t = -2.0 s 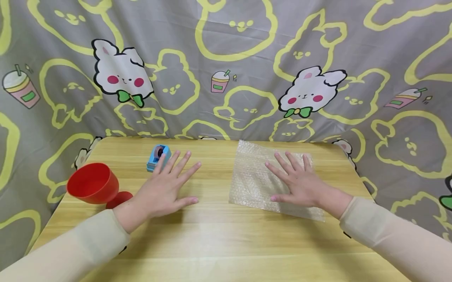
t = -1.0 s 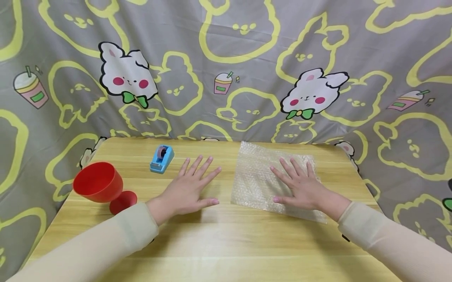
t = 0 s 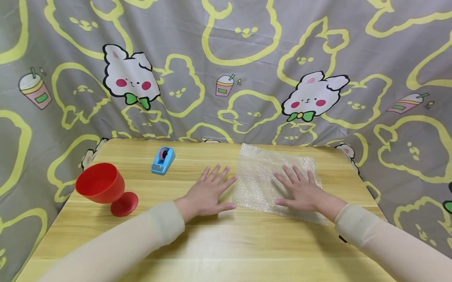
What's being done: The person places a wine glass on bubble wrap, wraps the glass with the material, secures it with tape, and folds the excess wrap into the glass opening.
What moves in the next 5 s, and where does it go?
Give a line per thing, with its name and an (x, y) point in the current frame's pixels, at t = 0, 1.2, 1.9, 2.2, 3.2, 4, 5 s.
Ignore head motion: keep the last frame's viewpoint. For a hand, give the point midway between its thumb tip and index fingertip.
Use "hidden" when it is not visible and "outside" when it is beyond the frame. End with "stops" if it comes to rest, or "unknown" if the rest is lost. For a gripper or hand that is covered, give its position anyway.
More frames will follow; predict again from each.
clear bubble wrap sheet: (277, 182) (277, 181) (276, 182) (273, 181) (268, 182) (262, 183) (249, 185)
right hand: (277, 188) (279, 192) (283, 188) (286, 187) (285, 188) (281, 188) (268, 189)

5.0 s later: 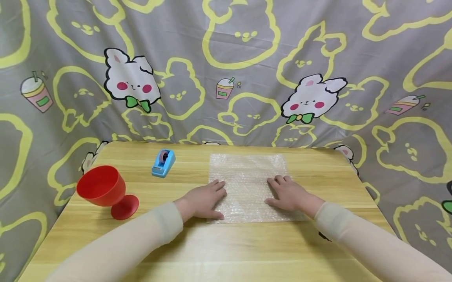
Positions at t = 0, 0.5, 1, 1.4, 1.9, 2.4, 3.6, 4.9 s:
clear bubble wrap sheet: (249, 186) (244, 187) (240, 187) (238, 187) stops
left hand: (225, 207) (219, 208) (215, 208) (213, 207) (212, 205) (212, 207) (211, 209) (177, 182)
right hand: (268, 190) (263, 192) (260, 192) (259, 192) (259, 194) (261, 196) (264, 201) (263, 201)

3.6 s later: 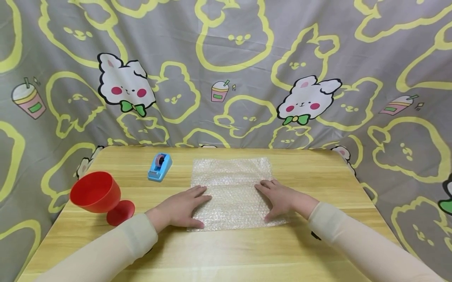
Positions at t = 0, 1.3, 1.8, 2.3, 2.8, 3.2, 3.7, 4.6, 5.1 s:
red plastic wine glass: (102, 197) (102, 197) (102, 197) (102, 197) (102, 197) (102, 197) (109, 189) (115, 196) (119, 194)
left hand: (208, 213) (172, 186) (144, 176) (119, 177) (105, 181) (103, 180) (102, 180) (99, 182) (109, 186)

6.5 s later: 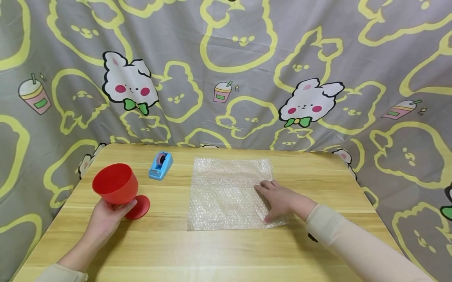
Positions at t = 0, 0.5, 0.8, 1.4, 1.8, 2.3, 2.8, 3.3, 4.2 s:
red plastic wine glass: (121, 190) (124, 189) (132, 187) (146, 184) (160, 182) (174, 180) (185, 177) (191, 175) (201, 179)
left hand: (127, 195) (131, 195) (138, 195) (150, 191) (162, 192) (174, 191) (184, 190) (191, 187) (201, 192)

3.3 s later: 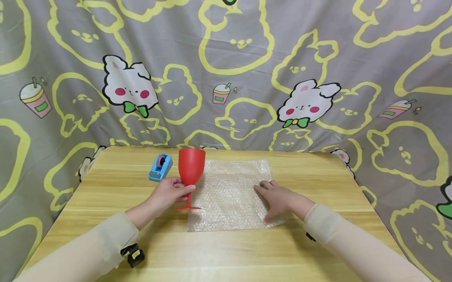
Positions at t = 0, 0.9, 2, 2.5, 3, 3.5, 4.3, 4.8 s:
red plastic wine glass: (191, 176) (201, 180) (205, 184) stops
left hand: (191, 188) (201, 192) (204, 196) stops

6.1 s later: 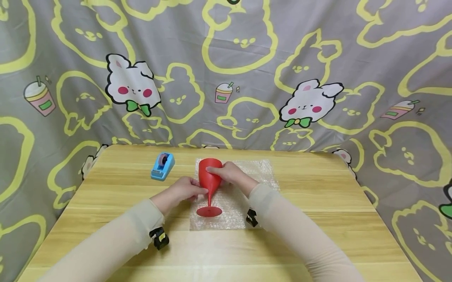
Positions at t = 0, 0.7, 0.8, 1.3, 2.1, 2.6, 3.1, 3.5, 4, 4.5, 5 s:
left hand: (204, 191) (195, 179) (195, 180) (197, 180) (201, 177) (204, 174) (204, 171) (203, 170) (205, 170) stops
right hand: (214, 172) (214, 172) (214, 172) (215, 172) (222, 173) (221, 175) (222, 172) (223, 169) (222, 169) (223, 171) (225, 168)

